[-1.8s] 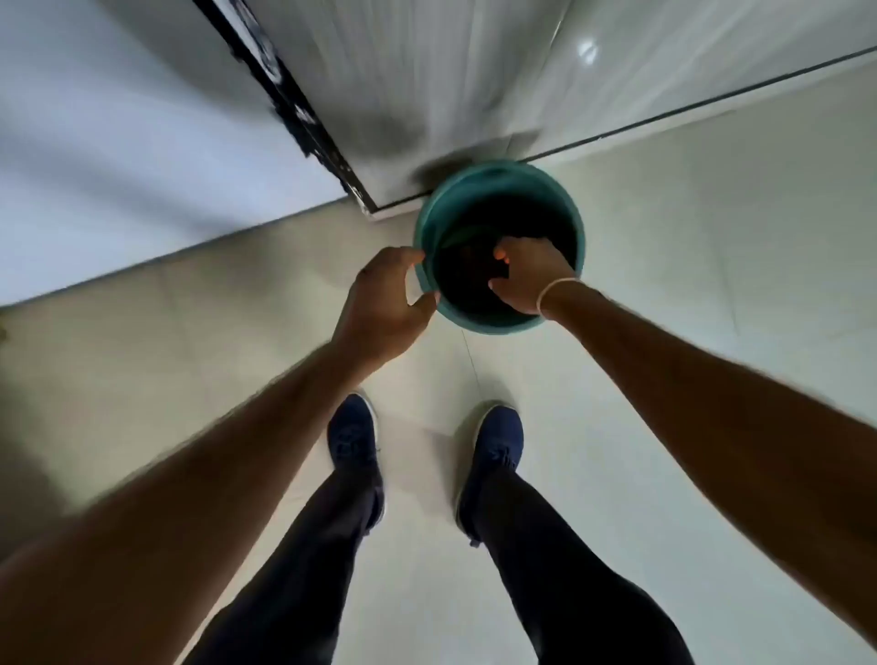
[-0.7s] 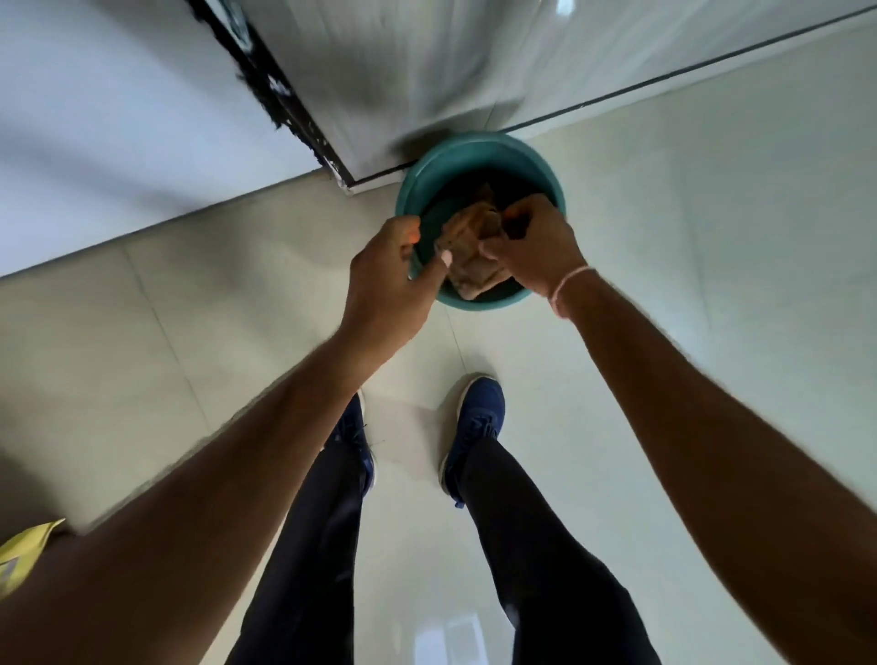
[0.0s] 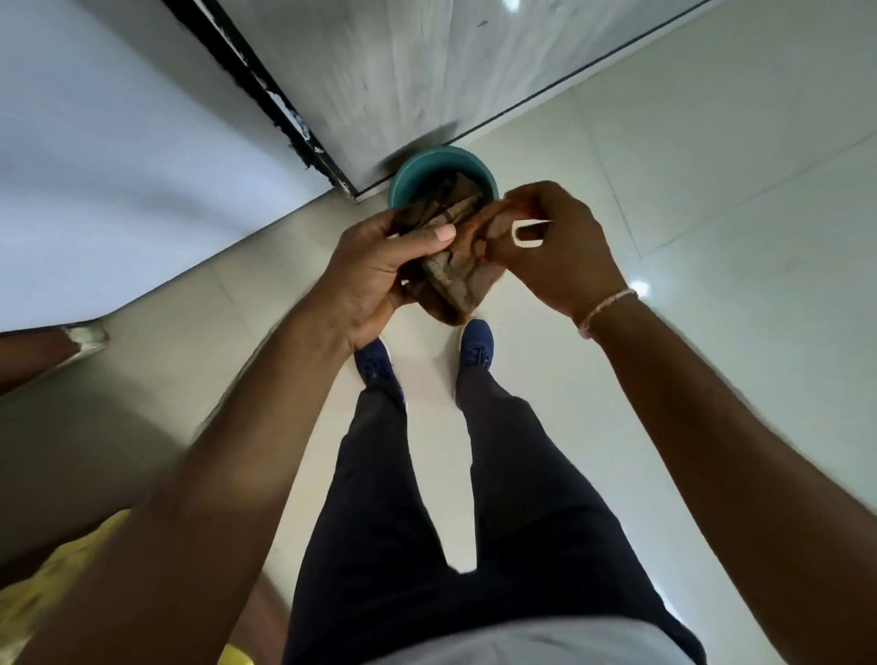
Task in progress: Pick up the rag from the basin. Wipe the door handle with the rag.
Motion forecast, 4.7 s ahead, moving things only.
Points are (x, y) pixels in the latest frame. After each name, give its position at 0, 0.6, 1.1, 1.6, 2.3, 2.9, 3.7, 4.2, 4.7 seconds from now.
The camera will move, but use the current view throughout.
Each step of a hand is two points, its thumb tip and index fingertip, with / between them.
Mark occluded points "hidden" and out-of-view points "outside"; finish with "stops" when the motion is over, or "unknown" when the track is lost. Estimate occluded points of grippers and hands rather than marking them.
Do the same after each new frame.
brown plaid rag: (456, 254) (291, 325) outside outside outside hidden hidden hidden outside
left hand: (450, 234)/(451, 219) (325, 351)/(255, 297) outside outside outside unknown
right hand: (481, 243)/(508, 209) (295, 296)/(284, 309) outside outside outside unknown

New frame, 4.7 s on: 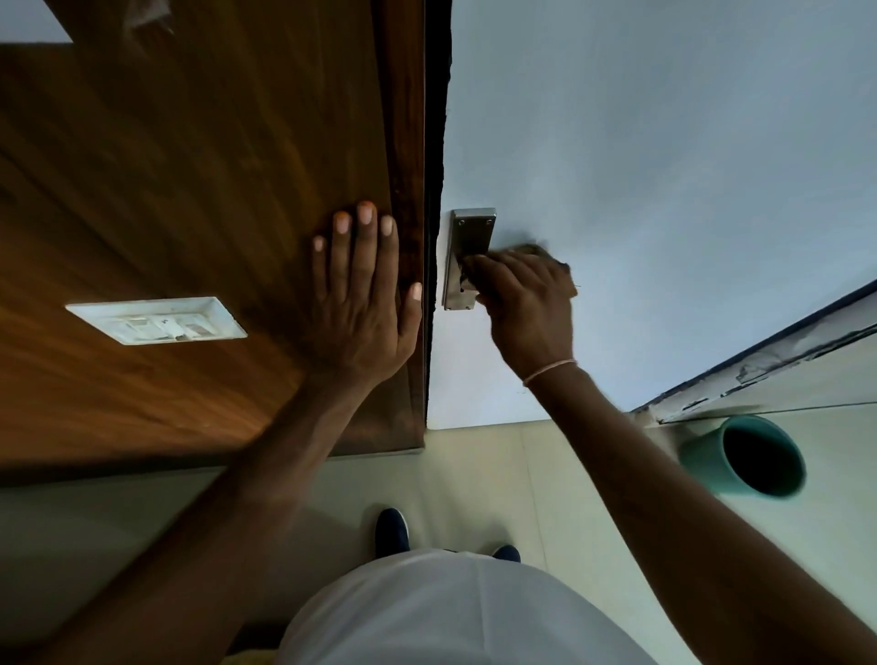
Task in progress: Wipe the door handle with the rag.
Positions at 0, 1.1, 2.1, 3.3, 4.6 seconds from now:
brown plaid rag: (510, 269) (490, 276) (510, 278) (493, 278) (472, 305)
right hand: (488, 280)/(483, 256) (490, 283)/(473, 260) (517, 285)/(508, 254) (495, 284)/(509, 265) (473, 332)/(478, 311)

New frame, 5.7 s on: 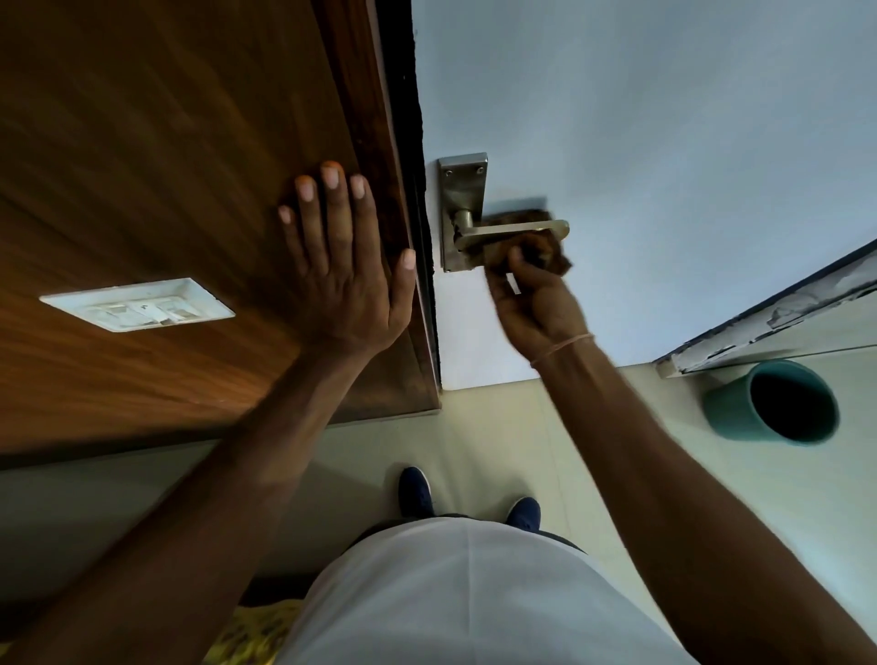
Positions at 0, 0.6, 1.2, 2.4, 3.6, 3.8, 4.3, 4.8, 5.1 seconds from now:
brown plaid rag: (521, 244) (563, 231) (488, 219) (483, 222) (568, 231) (599, 280) (465, 250) (458, 250) (549, 249)
right hand: (502, 263)/(516, 242) (554, 253)/(568, 226) (519, 231)/(494, 210) (494, 227)/(481, 221) (576, 239)/(569, 216) (584, 298)/(611, 278) (466, 279)/(473, 251) (447, 270)/(461, 256) (538, 276)/(554, 262)

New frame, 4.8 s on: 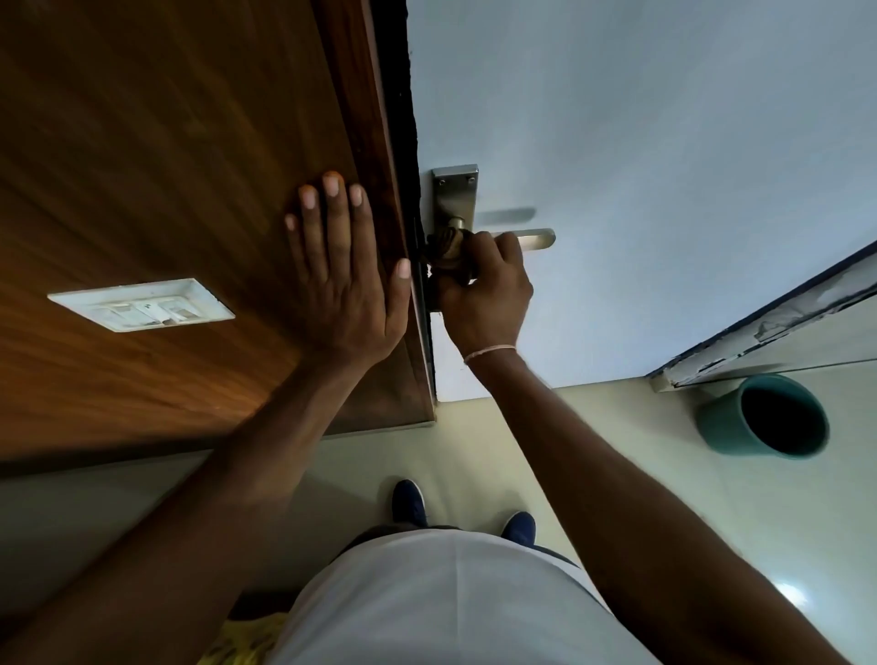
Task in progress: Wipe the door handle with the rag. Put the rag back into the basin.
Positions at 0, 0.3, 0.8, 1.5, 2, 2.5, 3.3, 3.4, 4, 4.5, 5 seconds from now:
brown plaid rag: (451, 256) (537, 257) (528, 257) (548, 253) (458, 233) (503, 234) (556, 303) (575, 313) (821, 472) outside outside
left hand: (392, 255)/(339, 192) (395, 253)/(339, 192) (396, 252)/(339, 192) (394, 255)/(340, 192) (391, 255)/(338, 194) (390, 261)/(342, 194) (463, 303)/(427, 231) (508, 326)/(492, 257) (817, 419)/(805, 423) outside outside
right hand: (440, 275)/(453, 262) (527, 283)/(542, 269) (522, 283)/(533, 261) (543, 268)/(548, 248) (436, 257)/(454, 237) (493, 271)/(500, 228) (564, 310)/(554, 294) (588, 322)/(574, 310) (868, 458)/(830, 458) outside outside

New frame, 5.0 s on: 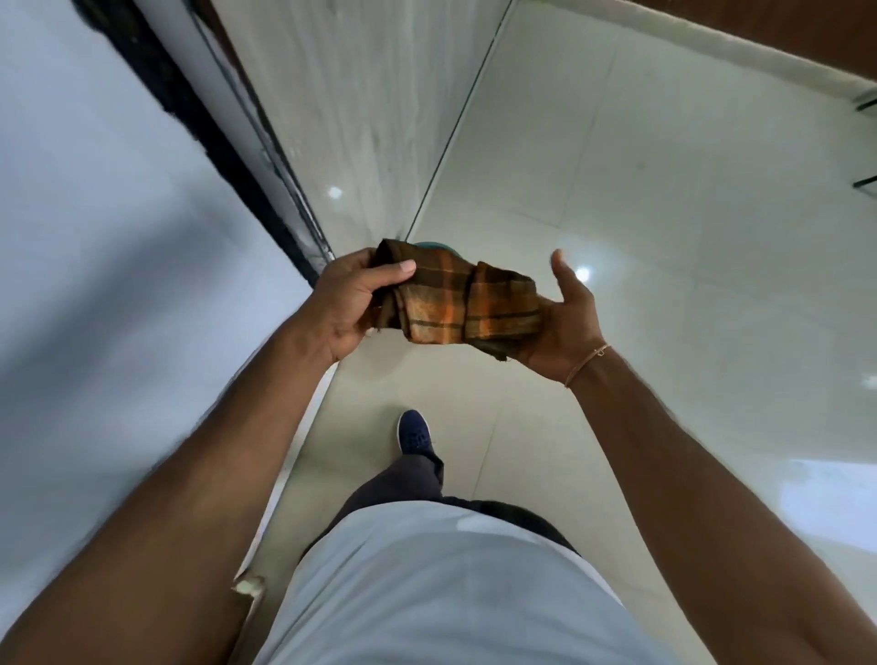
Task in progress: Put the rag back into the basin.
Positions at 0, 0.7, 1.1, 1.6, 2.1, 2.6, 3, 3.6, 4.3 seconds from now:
brown plaid rag: (455, 299) (479, 177) (463, 164) (461, 149) (456, 148) (465, 192) (461, 200) (429, 267) hidden
left hand: (409, 271)/(413, 262) (442, 143)/(441, 141) (410, 148)/(408, 144) (437, 101)/(451, 147) (403, 147)/(429, 175) (442, 204)/(434, 194) (460, 212)/(467, 217) (418, 285)/(407, 273) (420, 297)/(409, 282)
right hand: (539, 262)/(490, 289) (551, 185)/(523, 181) (518, 162)/(527, 131) (469, 154)/(466, 156) (467, 139)/(456, 145) (494, 183)/(490, 182) (454, 185)/(455, 208) (436, 269)/(431, 260) (429, 285)/(425, 285)

